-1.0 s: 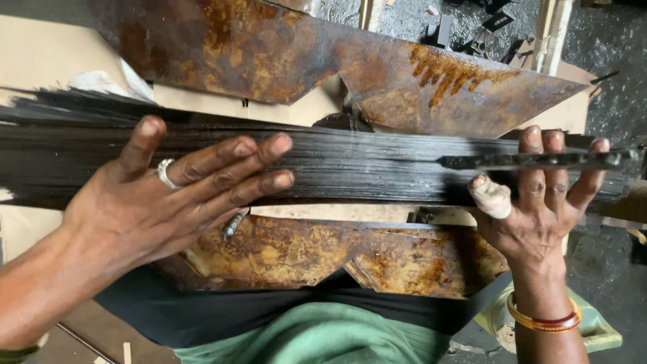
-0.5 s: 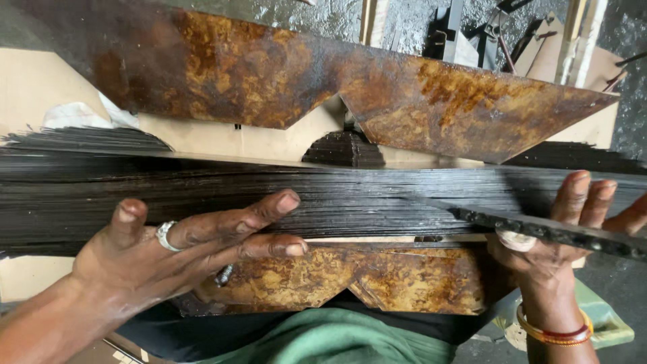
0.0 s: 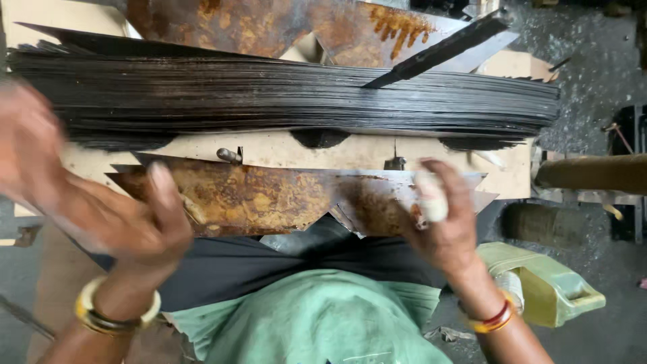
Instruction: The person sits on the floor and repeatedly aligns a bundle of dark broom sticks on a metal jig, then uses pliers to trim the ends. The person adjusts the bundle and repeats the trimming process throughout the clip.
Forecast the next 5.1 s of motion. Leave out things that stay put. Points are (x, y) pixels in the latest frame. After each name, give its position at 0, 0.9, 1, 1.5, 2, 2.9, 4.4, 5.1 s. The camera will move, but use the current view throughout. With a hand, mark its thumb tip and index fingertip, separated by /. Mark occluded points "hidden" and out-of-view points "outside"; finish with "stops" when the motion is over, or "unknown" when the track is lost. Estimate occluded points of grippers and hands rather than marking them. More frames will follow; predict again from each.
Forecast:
thin rusty notched metal sheet: (318, 192) (321, 189) (322, 189) (323, 191) (323, 189) (320, 197) (257, 193) (196, 193)
left hand: (200, 164)/(150, 121) (313, 237)/(301, 176) (313, 238)/(298, 176) (312, 233)/(298, 178) (314, 230)/(299, 176) (315, 239)/(303, 188) (283, 218)/(293, 176) (189, 216)/(187, 190)
right hand: (392, 205)/(416, 170) (344, 232)/(348, 175) (348, 229)/(351, 175) (346, 230)/(350, 176) (348, 228)/(348, 167) (356, 235)/(361, 185) (507, 170)/(576, 159) (456, 166)/(504, 137)

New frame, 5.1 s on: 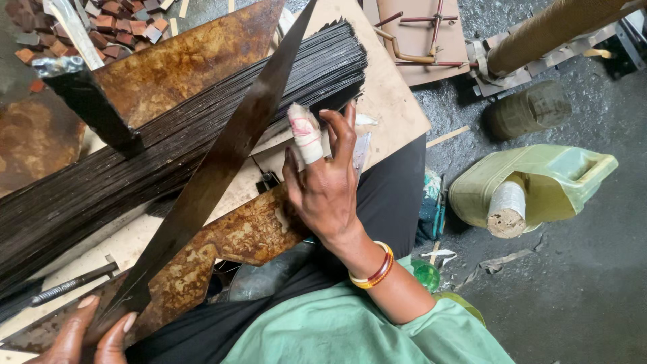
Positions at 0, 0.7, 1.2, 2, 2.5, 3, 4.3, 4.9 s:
thin rusty notched metal sheet: (142, 280) (159, 247) (158, 199) (153, 203) (130, 214) (132, 219) (89, 236) (118, 232)
left hand: (111, 319)/(95, 298) (153, 277)/(133, 240) (148, 222)/(138, 194) (118, 205)/(112, 208) (97, 227)/(86, 231) (104, 224)/(97, 233) outside outside
right hand: (291, 157)/(296, 113) (369, 89)/(428, 50) (395, 62)/(368, 47) (401, 67)/(391, 54) (354, 88)/(347, 80) (349, 89)/(335, 84) (288, 143)/(223, 162) (264, 155)/(218, 170)

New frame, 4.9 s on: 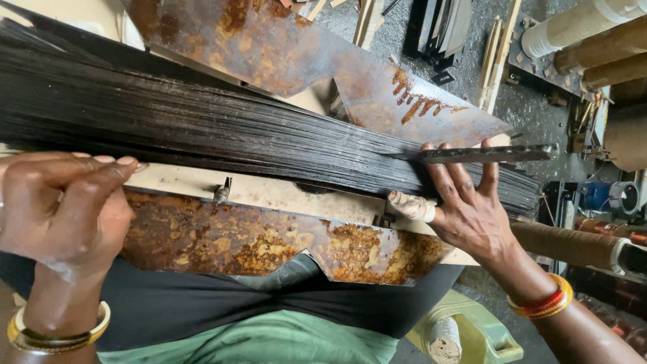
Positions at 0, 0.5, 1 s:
thin rusty notched metal sheet: (293, 179) (302, 188) (293, 161)
left hand: (130, 154)/(126, 165) (112, 184)/(111, 178) (137, 145)/(136, 144)
right hand: (425, 204)/(394, 190) (418, 205)/(388, 193) (417, 180)/(383, 169)

